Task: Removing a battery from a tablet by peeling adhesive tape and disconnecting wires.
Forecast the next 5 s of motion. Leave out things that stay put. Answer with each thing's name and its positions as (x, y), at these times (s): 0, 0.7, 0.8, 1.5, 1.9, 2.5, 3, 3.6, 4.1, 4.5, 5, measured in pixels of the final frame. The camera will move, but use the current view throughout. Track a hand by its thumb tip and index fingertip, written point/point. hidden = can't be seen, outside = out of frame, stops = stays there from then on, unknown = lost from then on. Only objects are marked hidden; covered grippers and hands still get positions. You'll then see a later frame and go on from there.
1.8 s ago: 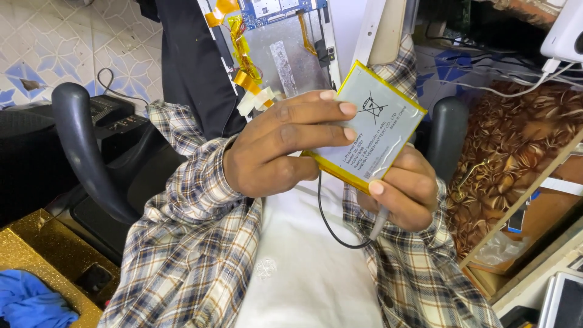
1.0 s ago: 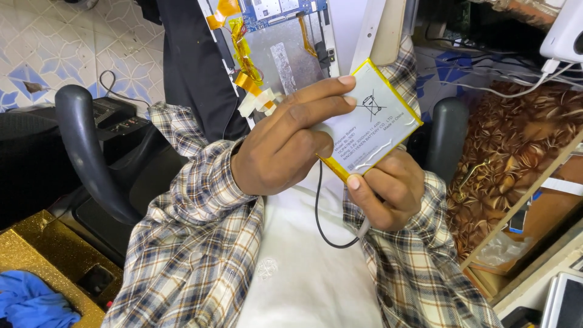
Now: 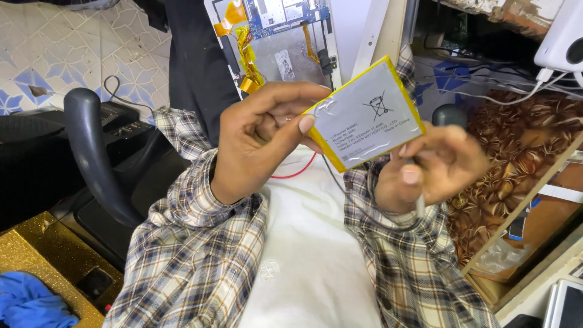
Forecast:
silver battery with yellow taped edges: (363, 114) (363, 126) (364, 125) (359, 146) (354, 154) (343, 160) (325, 157) (342, 160) (350, 153) (344, 149) (344, 148)
grey test probe with black cable: (420, 200) (415, 167) (416, 160) (387, 191) (374, 200) (357, 205) (346, 209) (358, 216) (358, 214) (352, 212) (352, 212)
red test lead: (299, 168) (304, 164) (304, 163) (277, 133) (271, 133) (272, 130) (275, 130) (300, 166) (306, 164) (275, 138) (273, 139)
left hand: (313, 119)/(323, 93) (324, 117)/(339, 96) (326, 116)/(341, 94) (319, 125)/(302, 82) (317, 130)/(291, 83) (312, 130)/(282, 117) (306, 113)/(276, 110) (308, 124)/(305, 110) (313, 118)/(325, 114) (315, 122)/(309, 132) (309, 116)/(309, 132)
right hand: (411, 167)/(448, 137) (382, 137)/(397, 80) (380, 133)/(396, 75) (365, 158)/(376, 137) (361, 170)/(371, 157) (343, 169)/(355, 162) (333, 161)/(342, 159) (354, 161)/(347, 174) (345, 155)/(344, 168) (342, 153)/(337, 164) (342, 154)/(337, 165)

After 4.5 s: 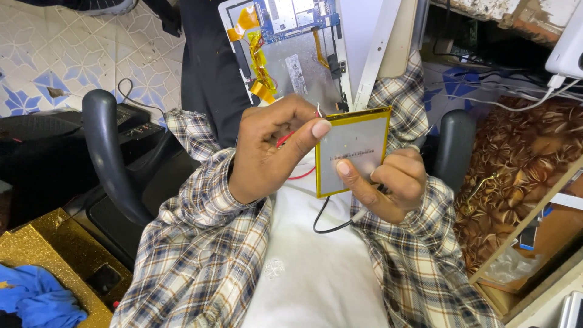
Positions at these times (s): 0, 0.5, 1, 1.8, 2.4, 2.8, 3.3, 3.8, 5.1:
silver battery with yellow taped edges: (352, 151) (352, 150) (351, 144) (351, 163) (347, 165) (347, 166) (346, 168) (347, 164) (337, 161)
grey test probe with black cable: (359, 214) (359, 214) (359, 210) (414, 173) (421, 182) (429, 190) (431, 193) (430, 187) (395, 179)
red test lead: (284, 139) (283, 140) (300, 177) (300, 153) (301, 136) (302, 133) (302, 134) (301, 133) (295, 134)
left hand: (324, 124)/(317, 133) (318, 118)/(318, 134) (314, 112)/(315, 129) (340, 139)/(330, 141) (338, 124)/(331, 140) (338, 118)/(331, 136) (332, 116)/(330, 131) (333, 116)/(328, 134) (334, 114)/(326, 137)
right hand: (349, 156)/(344, 167) (349, 157)/(345, 167) (355, 161)/(344, 164) (403, 134)/(385, 129) (407, 140)/(380, 143) (410, 147)/(383, 146) (411, 153)/(383, 149) (404, 147)/(383, 131) (384, 136)/(368, 125)

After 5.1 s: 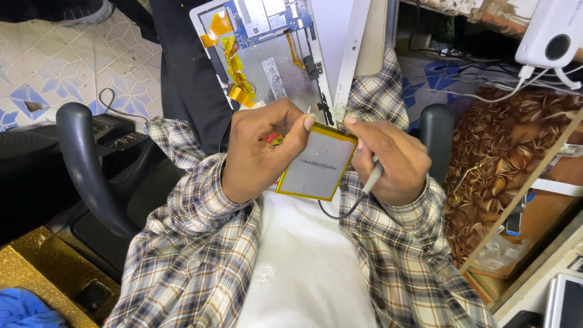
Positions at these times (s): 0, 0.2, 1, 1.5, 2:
grey test probe with black cable: (373, 177) (372, 174) (373, 165) (367, 154) (362, 154)
left hand: (309, 116)/(304, 139) (312, 115)/(305, 137) (306, 113)/(301, 135) (323, 130)/(316, 143) (312, 115)/(298, 135)
right hand: (360, 135)/(344, 125) (345, 135)/(339, 126) (344, 134)/(346, 127) (338, 133)/(342, 134) (344, 128)/(351, 134)

